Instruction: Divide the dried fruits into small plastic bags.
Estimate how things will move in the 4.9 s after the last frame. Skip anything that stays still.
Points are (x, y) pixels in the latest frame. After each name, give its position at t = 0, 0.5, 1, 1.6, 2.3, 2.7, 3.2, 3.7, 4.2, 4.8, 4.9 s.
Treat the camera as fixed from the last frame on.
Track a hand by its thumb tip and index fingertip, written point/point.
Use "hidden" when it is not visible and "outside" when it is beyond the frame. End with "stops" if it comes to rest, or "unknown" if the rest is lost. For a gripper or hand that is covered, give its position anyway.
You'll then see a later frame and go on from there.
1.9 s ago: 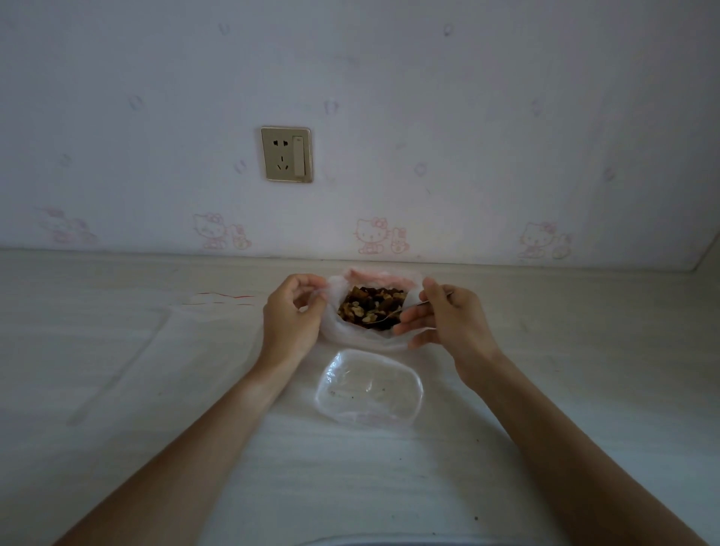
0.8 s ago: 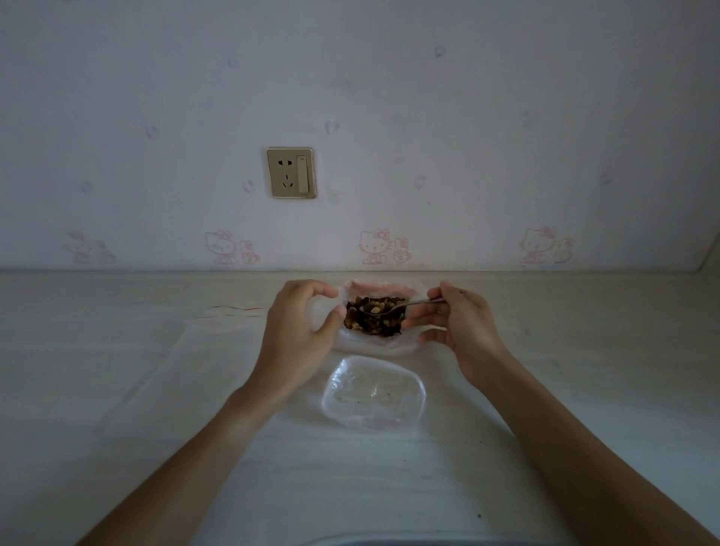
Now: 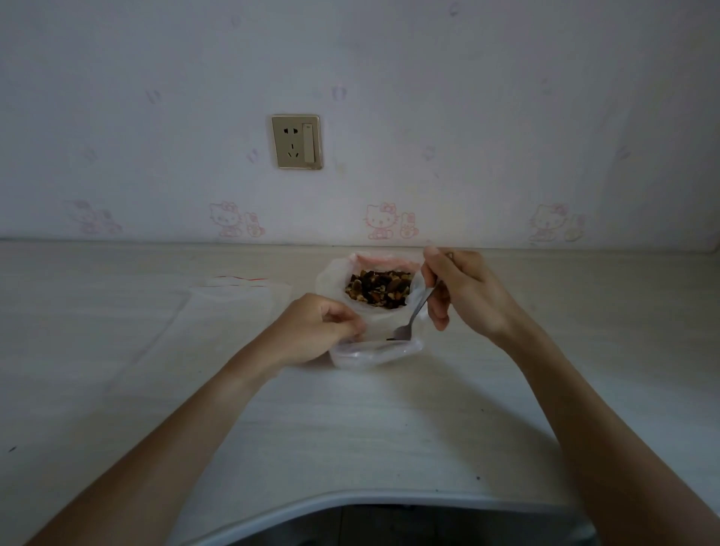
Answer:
metal spoon: (422, 305) (425, 283) (404, 285) (399, 285) (414, 277) (423, 264) (433, 303) (422, 294) (418, 279) (402, 291) (403, 289)
left hand: (365, 323)/(367, 330) (371, 318)/(370, 319) (344, 264)/(315, 265) (335, 268)/(341, 271) (332, 266)/(338, 261) (337, 273)/(341, 264) (356, 328)/(356, 336) (362, 319)/(363, 325) (345, 272)/(323, 298) (346, 297)/(342, 293) (346, 298)/(343, 292)
right hand: (431, 246)/(431, 287) (469, 231)/(455, 265) (431, 249)/(419, 275) (422, 261)/(409, 284) (451, 256)/(428, 274) (465, 239)/(441, 261) (450, 235)/(453, 280) (466, 219)/(459, 270) (448, 251)/(432, 272) (430, 261)/(414, 284) (432, 257)/(416, 280)

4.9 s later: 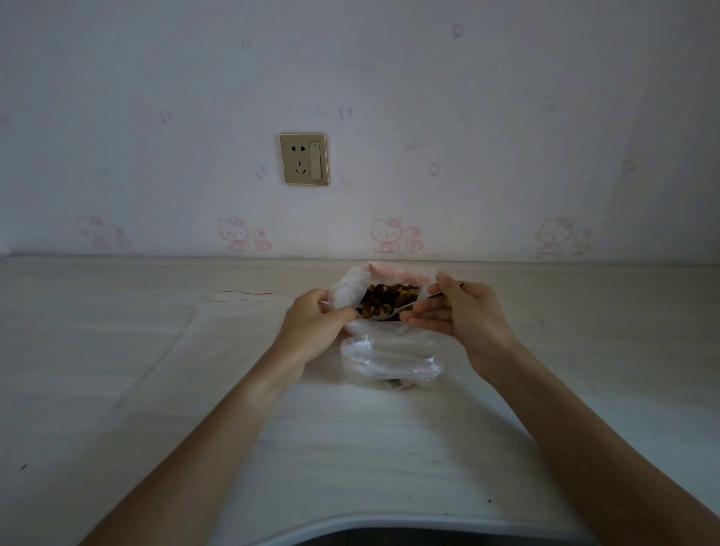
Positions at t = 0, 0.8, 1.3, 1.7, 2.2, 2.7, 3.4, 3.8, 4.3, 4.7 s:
metal spoon: (409, 305) (405, 302) (400, 304) (418, 293) (426, 308) (433, 287) (418, 297) (411, 301) (412, 296) (426, 282)
left hand: (353, 314)/(350, 308) (356, 305)/(354, 306) (356, 300)/(358, 304) (348, 295)/(338, 298) (362, 333)/(361, 343) (354, 323)/(356, 334) (359, 282)/(359, 288) (353, 283)/(355, 294) (354, 280)/(363, 277) (346, 281)/(340, 265)
right hand: (439, 273)/(423, 296) (428, 285)/(410, 301) (421, 292)/(403, 303) (453, 279)/(430, 292) (453, 259)/(439, 290) (472, 243)/(454, 273) (430, 270)/(422, 291) (434, 277)/(417, 296) (445, 280)/(423, 294) (466, 264)/(439, 280)

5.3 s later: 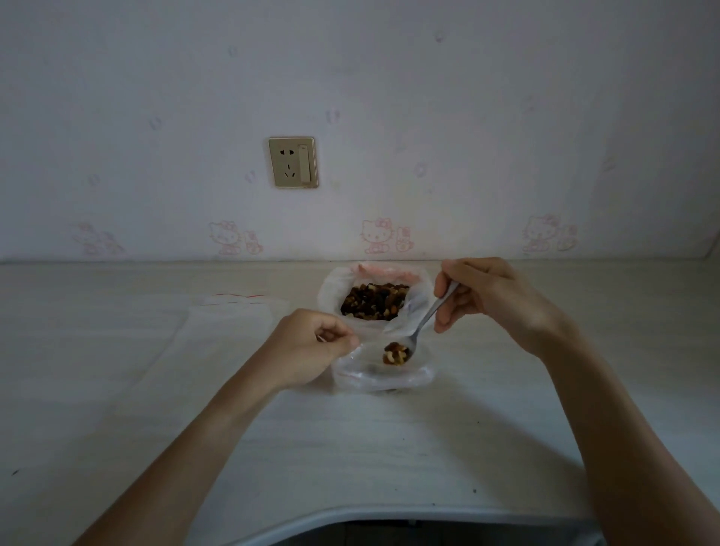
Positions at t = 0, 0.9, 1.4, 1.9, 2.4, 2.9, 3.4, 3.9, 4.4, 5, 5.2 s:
metal spoon: (426, 319) (425, 290) (411, 300) (405, 304) (399, 309) (399, 305) (411, 289) (421, 308) (415, 306) (420, 296) (411, 303)
left hand: (357, 339)/(359, 343) (339, 304)/(334, 318) (348, 313)/(339, 304) (348, 321)/(349, 302) (348, 322)/(350, 305) (348, 316)/(351, 299) (338, 301)/(320, 299) (353, 338)/(354, 350) (354, 337)/(356, 349) (339, 295)/(322, 315) (349, 315)/(333, 317)
right hand: (445, 260)/(437, 295) (464, 247)/(445, 276) (429, 264)/(421, 289) (426, 280)/(413, 298) (423, 291)/(408, 305) (424, 291)/(406, 305) (448, 270)/(426, 285) (448, 264)/(437, 289) (441, 250)/(433, 284) (433, 261)/(424, 291) (420, 272)/(413, 299)

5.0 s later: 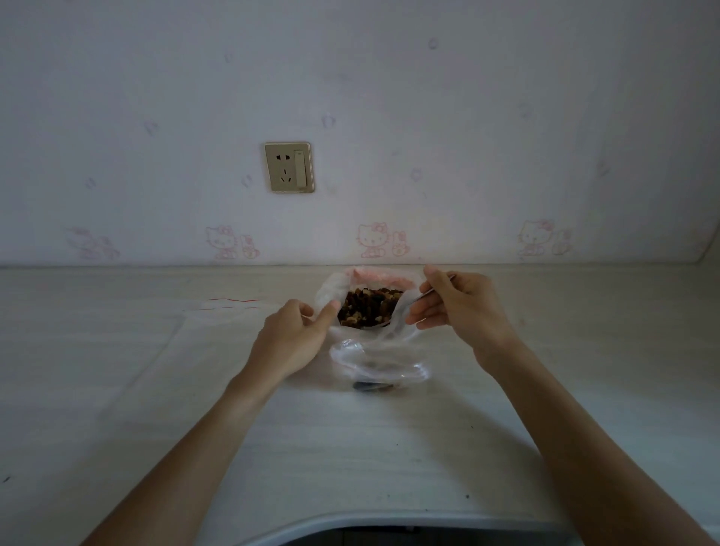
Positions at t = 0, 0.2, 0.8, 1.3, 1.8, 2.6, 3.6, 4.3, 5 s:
metal spoon: (414, 301) (405, 308) (389, 314) (391, 309) (409, 291) (431, 325) (405, 292) (391, 318) (383, 312)
left hand: (334, 301)/(317, 320) (344, 320)/(328, 322) (340, 332)/(341, 323) (342, 322)/(343, 315) (330, 304)/(309, 307) (353, 345)/(354, 347) (340, 290)/(309, 288) (333, 303)/(330, 301) (338, 315)/(340, 301)
right hand: (427, 266)/(418, 296) (414, 277)/(407, 304) (407, 293)/(396, 313) (415, 293)/(398, 312) (441, 270)/(423, 288) (437, 252)/(436, 297) (435, 263)/(418, 286) (411, 284)/(404, 310) (402, 288)/(392, 310)

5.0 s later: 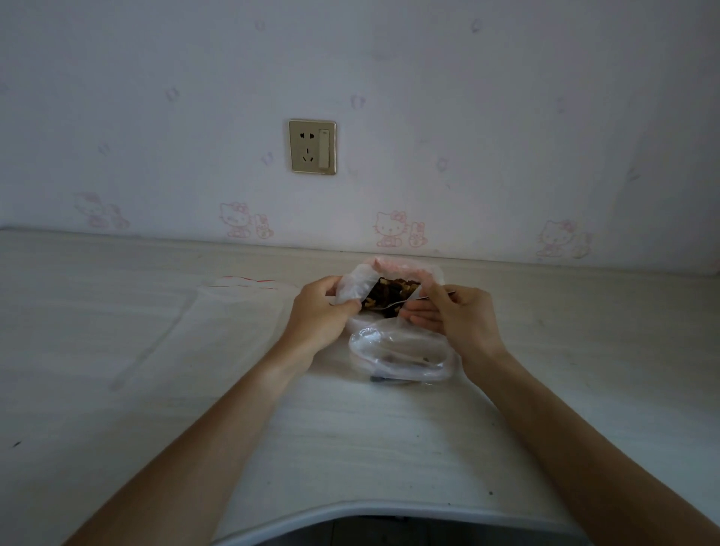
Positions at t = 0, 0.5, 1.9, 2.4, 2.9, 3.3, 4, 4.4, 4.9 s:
metal spoon: (404, 302) (410, 298) (449, 337) (432, 344) (435, 298) (418, 305) (410, 297) stops
left hand: (356, 302)/(359, 288) (353, 286)/(356, 294) (370, 321)/(374, 327) (369, 323)/(372, 330) (353, 277)/(325, 283) (359, 314)/(344, 287) (358, 315)/(352, 283) (358, 310)/(353, 283) (346, 285)/(344, 277)
right hand: (425, 278)/(413, 300) (432, 286)/(417, 299) (485, 309)/(462, 329) (459, 327)/(440, 340) (483, 268)/(455, 293) (436, 277)/(420, 303) (430, 281)/(413, 298) (429, 283)/(413, 296) (447, 292)/(424, 299)

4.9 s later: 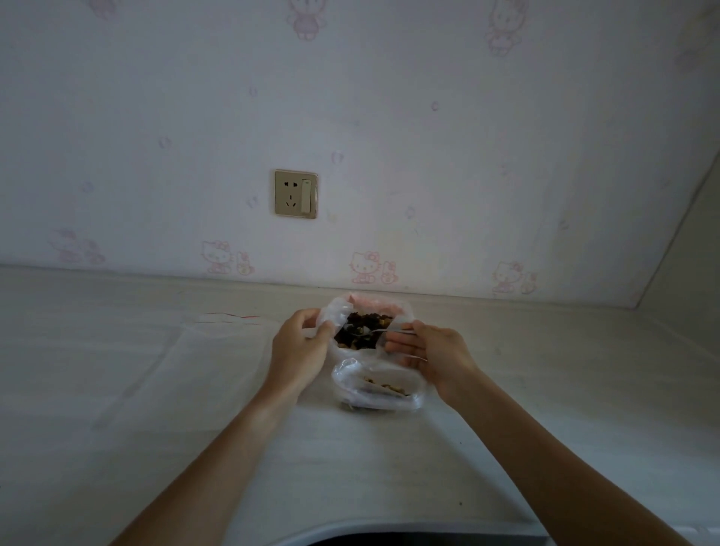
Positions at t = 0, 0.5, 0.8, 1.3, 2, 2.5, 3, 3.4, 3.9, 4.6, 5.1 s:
metal spoon: (389, 330) (411, 326) (438, 363) (440, 379) (400, 336) (386, 337) (385, 331) (386, 331) (395, 327) (425, 357) (392, 383)
left hand: (327, 321)/(325, 313) (341, 325)/(329, 335) (366, 361)/(358, 368) (366, 362)/(364, 363) (346, 321)/(313, 315) (327, 315)/(323, 333) (330, 313)/(327, 332) (334, 313)/(330, 337) (324, 310)/(320, 338) (348, 354)/(345, 366) (348, 358)/(350, 366)
right hand: (417, 326)/(397, 332) (454, 313)/(433, 324) (473, 337)/(452, 356) (461, 376)/(449, 380) (436, 309)/(417, 328) (400, 310)/(386, 336) (403, 318)/(387, 333) (408, 321)/(389, 333) (426, 316)/(408, 326) (467, 337)/(445, 353) (416, 371)/(401, 375)

